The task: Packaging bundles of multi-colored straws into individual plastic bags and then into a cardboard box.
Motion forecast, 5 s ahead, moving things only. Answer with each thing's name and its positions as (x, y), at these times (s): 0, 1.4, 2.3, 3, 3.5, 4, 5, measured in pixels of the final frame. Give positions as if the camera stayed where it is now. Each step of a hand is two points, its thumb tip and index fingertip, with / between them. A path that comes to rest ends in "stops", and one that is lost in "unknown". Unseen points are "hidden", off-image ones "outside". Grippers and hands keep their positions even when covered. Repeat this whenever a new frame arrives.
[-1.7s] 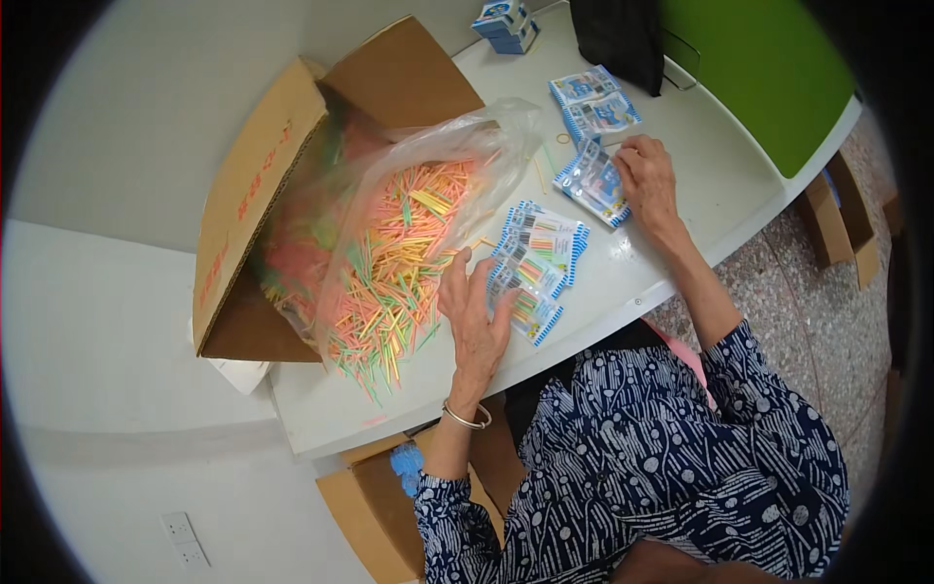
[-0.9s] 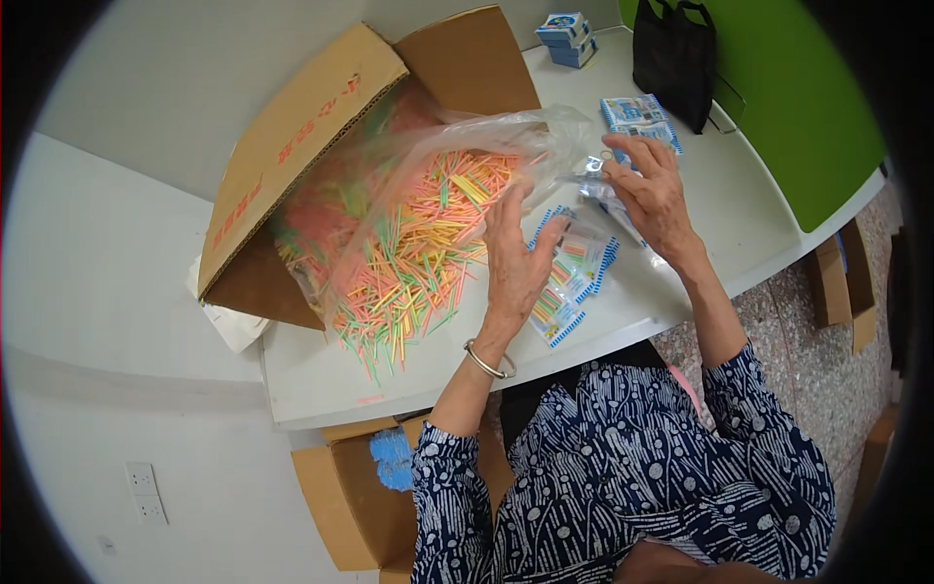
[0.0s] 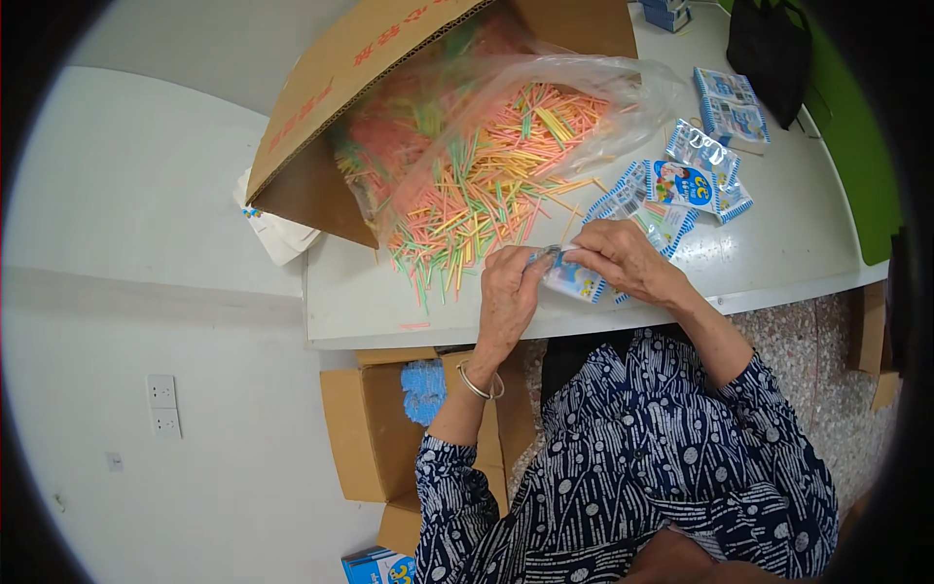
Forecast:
blue and white plastic packet: (576, 277) (557, 222) (516, 183) (521, 172) (535, 188) (547, 217) (545, 210)
bundle of mostly pink straws: hidden (446, 185) (454, 181) (488, 192) (457, 170) (457, 166) (539, 212)
left hand: (543, 260)/(542, 254) (458, 187)/(443, 181) (456, 157)/(467, 156) (485, 170)/(496, 165) (463, 157)/(475, 165) (447, 140)/(471, 143) (511, 175)/(510, 162)
right hand: (574, 258)/(583, 254) (578, 218)/(591, 239) (528, 187)/(510, 189) (534, 171)/(513, 167) (555, 179)/(544, 188) (561, 208)/(565, 232) (562, 200)/(556, 213)

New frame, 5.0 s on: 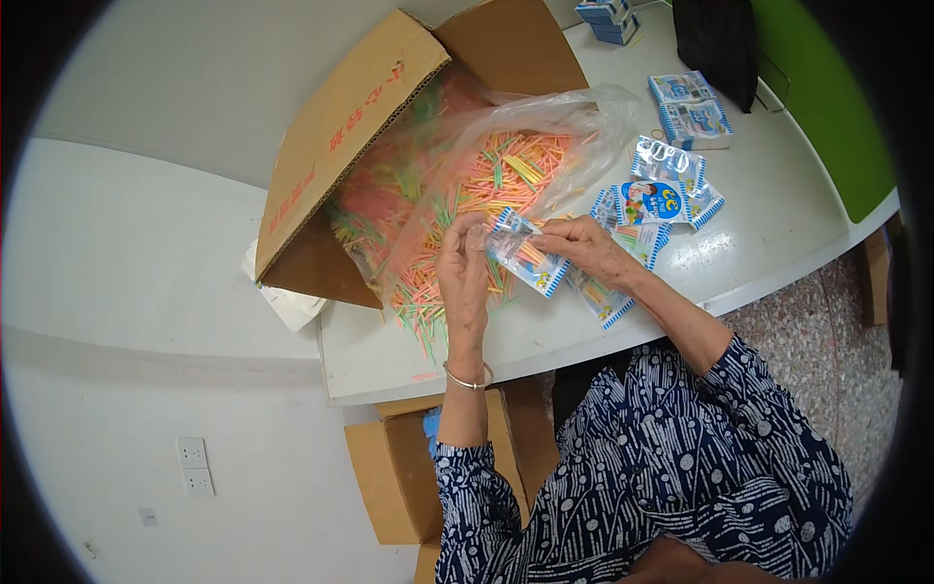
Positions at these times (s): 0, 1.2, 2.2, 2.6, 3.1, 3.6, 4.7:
blue and white plastic packet: (525, 253) (564, 292) (585, 299) stops
blue and white plastic packet: (652, 201) (652, 201) (621, 192) (591, 279) (583, 273) (579, 271) (472, 189)
bundle of mostly pink straws: (522, 254) (561, 300) (584, 296) stops
bundle of multi-colored straws: hidden hidden hidden hidden hidden (462, 254) (499, 264)
left hand: (484, 229)/(483, 215) (563, 276)/(557, 254) (576, 245)/(557, 219) (568, 280)/(566, 268) (520, 280)/(488, 265) (489, 263)/(470, 253) (493, 235)/(508, 240)
right hand: (536, 243)/(534, 255) (582, 291)/(584, 275) (653, 194)/(653, 190) (599, 270)/(599, 257) (595, 262)/(613, 259) (590, 258)/(607, 260) (483, 181)/(471, 187)

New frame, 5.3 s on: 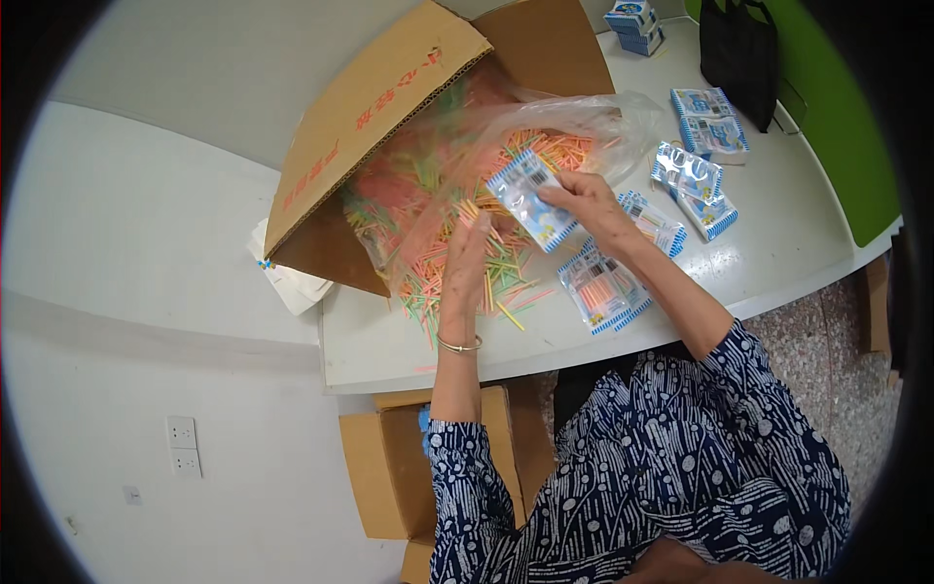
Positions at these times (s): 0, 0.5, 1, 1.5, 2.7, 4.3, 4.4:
blue and white plastic packet: (533, 200) (550, 254) (554, 263) (558, 262) (554, 256) (591, 296) (591, 296)
bundle of multi-colored straws: (479, 222) (464, 210) (484, 219) (506, 230) (554, 268) (587, 295) (587, 295)
left hand: (485, 213)/(497, 214) (469, 193)/(484, 198) (490, 202)/(515, 202) (513, 228)/(527, 217) (472, 210)/(479, 197) (588, 277)/(566, 245) (589, 275)/(567, 243)
right hand: (541, 195)/(540, 202) (556, 247)/(550, 254) (561, 262)/(551, 268) (562, 254)/(548, 257) (558, 250)/(545, 253) (690, 176)/(695, 163) (693, 173)/(697, 159)

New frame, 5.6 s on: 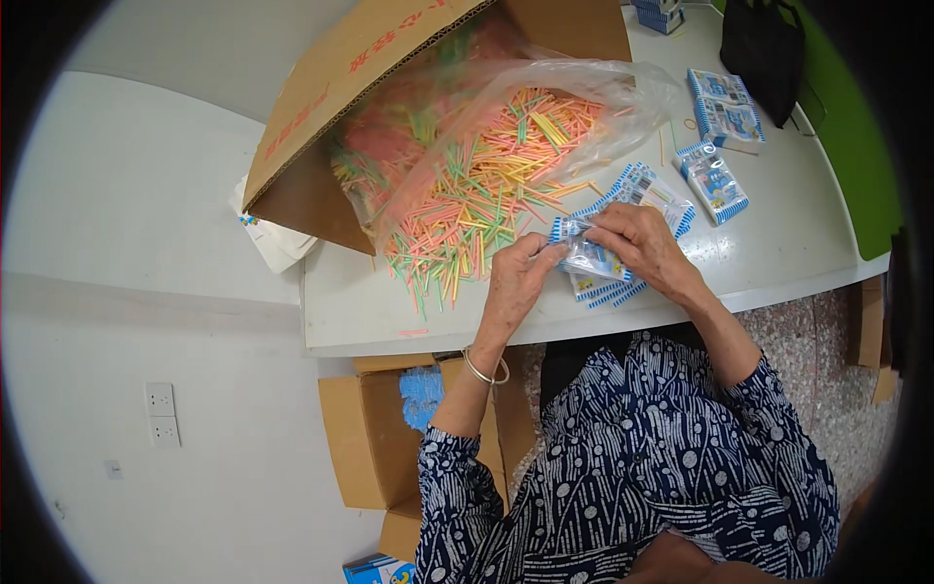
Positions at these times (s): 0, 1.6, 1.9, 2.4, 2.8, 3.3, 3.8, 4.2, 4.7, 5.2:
blue and white plastic packet: (591, 254) (585, 233) (554, 170) (467, 142) (507, 152) (551, 216) (556, 223) (554, 227) (555, 225) (555, 218)
blue and white plastic packet: (572, 229) (582, 186) stops
bundle of mostly pink straws: hidden (413, 196) (433, 169) (496, 213) (486, 198) (449, 159) (462, 186) (471, 190) (539, 226) (553, 229)
left hand: (559, 250)/(556, 256) (437, 207)/(427, 187) (453, 178)/(452, 177) (503, 188)/(514, 193) (492, 162)/(506, 166) (451, 143)/(471, 146) (466, 169)/(493, 160) (482, 177)/(501, 180) (493, 183)/(505, 169) (505, 220)/(504, 200)
right hand: (593, 236)/(593, 232) (585, 212)/(594, 233) (555, 171)/(563, 198) (471, 138)/(461, 146) (509, 142)/(503, 150) (549, 205)/(548, 217) (551, 214)/(547, 224) (552, 221)/(545, 230) (552, 216)/(546, 225) (558, 241)/(563, 245)

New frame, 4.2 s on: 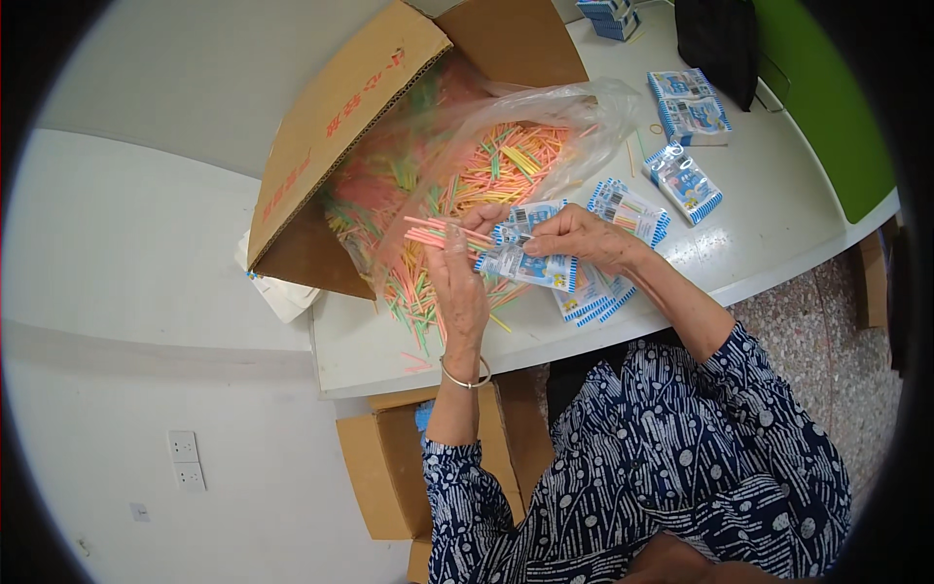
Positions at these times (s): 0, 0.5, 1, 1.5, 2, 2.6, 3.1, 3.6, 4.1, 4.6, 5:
blue and white plastic packet: (527, 260) (525, 258) (526, 250) (543, 222) (539, 241) (535, 271) (538, 269) (534, 275) (544, 270) (542, 285) (558, 296)
bundle of mostly pink straws: (448, 235) (518, 258) (533, 258) (550, 231) (543, 247) (542, 273) (545, 271) (541, 276) (547, 278) (549, 292) (564, 302)
single yellow straw: (499, 321) (499, 321) (499, 321) (507, 290) (468, 224) (506, 245) (495, 259) (514, 262) hidden hidden hidden
left hand: (455, 223)/(475, 222) (468, 225)/(479, 209) (485, 258)/(483, 238) (491, 294)/(489, 275) (454, 255)/(457, 243) (465, 257)/(475, 244) (476, 274)/(472, 282) (493, 256)/(497, 231) (523, 257)/(516, 214) (532, 279)/(527, 247) (556, 288)/(552, 264)
right hand: (530, 252)/(526, 261) (530, 246)/(527, 255) (538, 269)/(545, 271) (548, 239)/(549, 243) (546, 253)/(553, 262) (545, 281)/(546, 282) (547, 280)/(544, 280) (542, 289)/(541, 289) (544, 277)/(540, 288) (545, 297)/(552, 301) (555, 225)/(563, 199)

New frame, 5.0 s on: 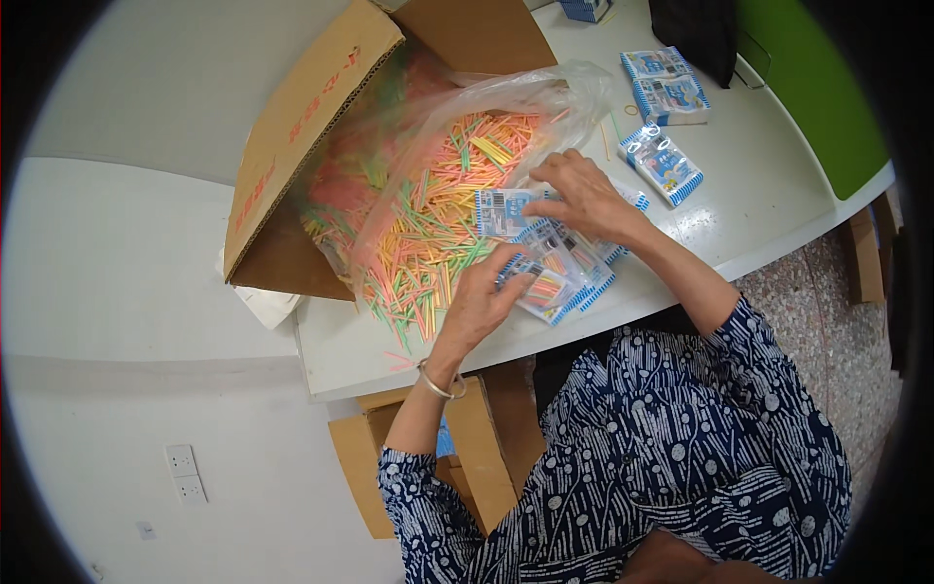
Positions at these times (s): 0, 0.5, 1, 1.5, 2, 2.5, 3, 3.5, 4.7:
blue and white plastic packet: (511, 213) (491, 198) (465, 272) (477, 264) (476, 266) (479, 261) (483, 265) (497, 253) (481, 256)
bundle of multi-colored straws: hidden hidden hidden hidden hidden (417, 313) (414, 298) (408, 288) (416, 226)
pair of pink straws: (400, 361) (400, 361) (400, 361) (400, 361) (388, 347) (409, 324) hidden hidden hidden
left hand: (532, 279)/(527, 254) (473, 215)/(450, 188) (446, 265)/(448, 258) (386, 377)/(371, 365) (397, 358)/(398, 356) (420, 325)/(416, 323) (426, 307)/(421, 303) (416, 288)/(412, 290) (436, 227)/(459, 219)
right hand: (528, 214)/(535, 186) (523, 188)/(525, 180) (495, 263)/(504, 256) (510, 248)/(523, 248) (509, 247)/(531, 250) (509, 245)/(532, 253) (512, 251)/(526, 258) (516, 244)/(530, 256) (498, 252)/(495, 260)

